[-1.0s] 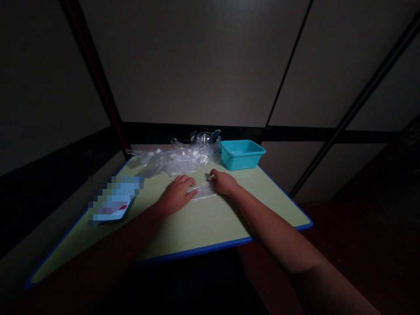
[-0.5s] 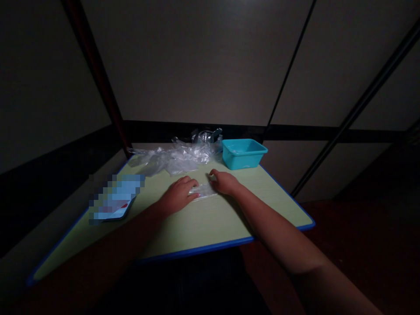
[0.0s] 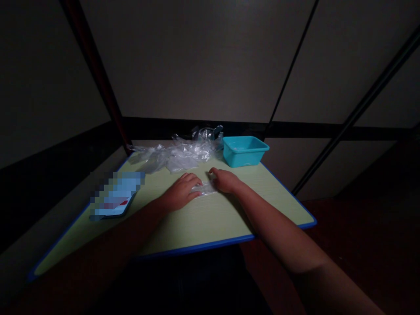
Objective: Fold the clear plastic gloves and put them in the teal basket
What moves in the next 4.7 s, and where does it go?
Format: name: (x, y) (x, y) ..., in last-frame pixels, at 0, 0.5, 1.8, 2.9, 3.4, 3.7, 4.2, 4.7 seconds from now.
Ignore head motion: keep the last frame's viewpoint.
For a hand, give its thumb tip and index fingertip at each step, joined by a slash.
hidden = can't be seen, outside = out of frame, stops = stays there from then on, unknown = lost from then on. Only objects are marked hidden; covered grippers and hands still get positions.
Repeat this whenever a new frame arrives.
left hand: (201, 193)/(202, 188) (201, 197)/(204, 195) (203, 201)/(210, 194) (204, 201)/(209, 195) (202, 194)/(209, 193) (202, 196)/(208, 193) stops
right hand: (213, 181)/(210, 173) (214, 181)/(210, 173) (211, 176)/(210, 165) (200, 186)/(204, 182) (204, 189)/(207, 178) (205, 180)/(206, 177) (209, 171)/(210, 181) (209, 180)/(214, 183)

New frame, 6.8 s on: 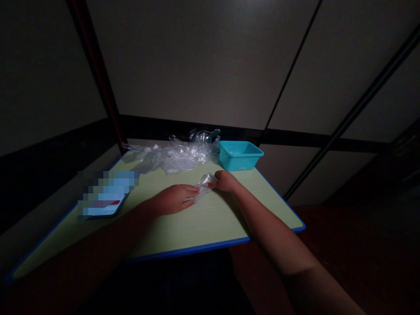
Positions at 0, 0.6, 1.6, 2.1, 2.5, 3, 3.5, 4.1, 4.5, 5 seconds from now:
right hand: (205, 185)/(214, 183) (206, 186)/(213, 181) (205, 185)/(213, 179) (205, 175)/(210, 183) (213, 195)/(209, 178) (213, 188)/(208, 182) (203, 189)/(201, 176) (203, 188)/(194, 173) (203, 190)/(195, 169) (204, 191)/(193, 174)

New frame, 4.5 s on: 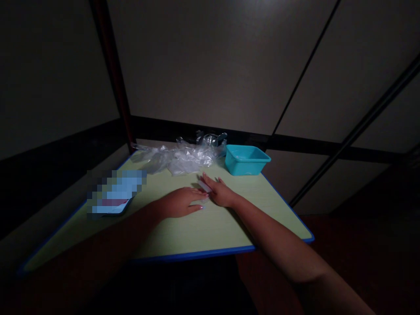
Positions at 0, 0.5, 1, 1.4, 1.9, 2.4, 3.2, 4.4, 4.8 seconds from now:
left hand: (202, 208)/(209, 197) (204, 203)/(211, 201) (200, 190)/(201, 193) (196, 180)/(195, 181) (199, 190)/(199, 194) (186, 198)/(203, 200) (189, 198)/(205, 202) (198, 193)/(195, 192) (195, 194)/(191, 190)
right hand: (208, 193)/(201, 172) (209, 195)/(199, 176) (206, 193)/(196, 178) (199, 200)/(196, 179) (197, 207)/(195, 183) (202, 194)/(200, 175) (210, 178)/(205, 175) (208, 193)/(207, 192) (201, 192)/(209, 191)

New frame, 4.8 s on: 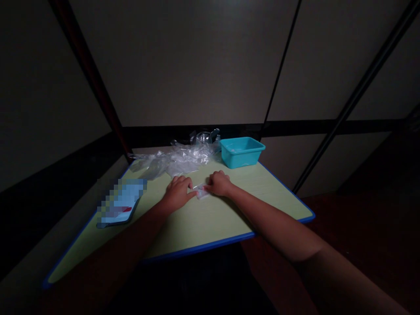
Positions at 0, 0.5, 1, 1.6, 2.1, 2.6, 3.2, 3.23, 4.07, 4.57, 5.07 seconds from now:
folded clear plastic glove: (201, 191) (203, 192) (204, 191) (199, 184) (195, 177) (196, 179) (196, 178) (196, 178) (194, 196) (193, 196) (191, 191)
left hand: (196, 192)/(192, 189) (196, 193)/(192, 189) (197, 193)/(192, 190) (200, 182)/(199, 189) (194, 174)/(197, 177) (195, 179)/(197, 184) (197, 182)/(199, 191) (197, 183)/(198, 192) (194, 188)/(194, 192) (189, 189)/(192, 188) (186, 181)/(186, 187)
right hand: (202, 189)/(210, 187) (203, 187)/(207, 185) (204, 188)/(207, 182) (200, 179)/(202, 173) (202, 176)/(205, 178) (202, 174)/(204, 179) (199, 176)/(202, 182) (199, 176)/(203, 182) (191, 194)/(195, 195) (195, 192)/(196, 192) (192, 190)/(195, 190)

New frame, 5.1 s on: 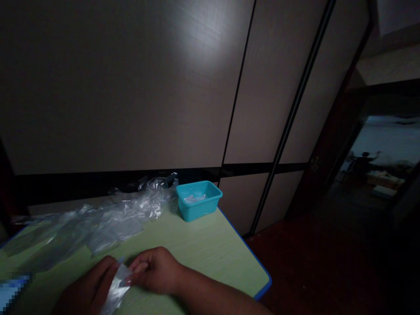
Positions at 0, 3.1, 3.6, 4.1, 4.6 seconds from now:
left hand: (114, 267)/(113, 276) (118, 260)/(120, 247) (125, 265)/(123, 247) (122, 266)/(117, 258) (113, 262)/(111, 246)

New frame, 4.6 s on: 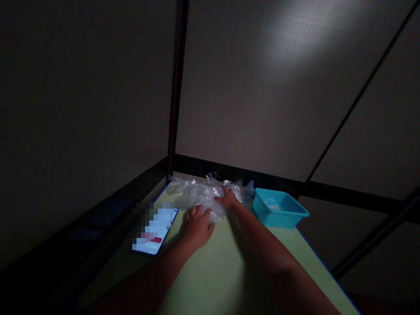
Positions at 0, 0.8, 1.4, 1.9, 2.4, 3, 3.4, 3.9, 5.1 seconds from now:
bunch of clear plastic gloves: (215, 195) (247, 185) (231, 212) (236, 216) (246, 223) (261, 223) stops
clear plastic glove: hidden hidden (167, 195) (161, 203) (197, 185) (209, 205) (223, 217) (232, 226) (230, 217)
left hand: (214, 223)/(212, 212) (218, 227)/(218, 216) (212, 216)/(209, 202) (187, 202)/(179, 199) (194, 182)/(195, 181) (200, 196)/(202, 195) (212, 201)/(218, 199) (225, 210)/(227, 214) (201, 198)/(201, 202)
right hand: (215, 198)/(222, 187) (260, 188)/(260, 174) (226, 238)/(227, 214) (228, 240)/(226, 223) (246, 219)/(246, 202) (225, 238)/(219, 226) (223, 237)/(219, 243) (235, 228)/(237, 220) (257, 212)/(254, 220)

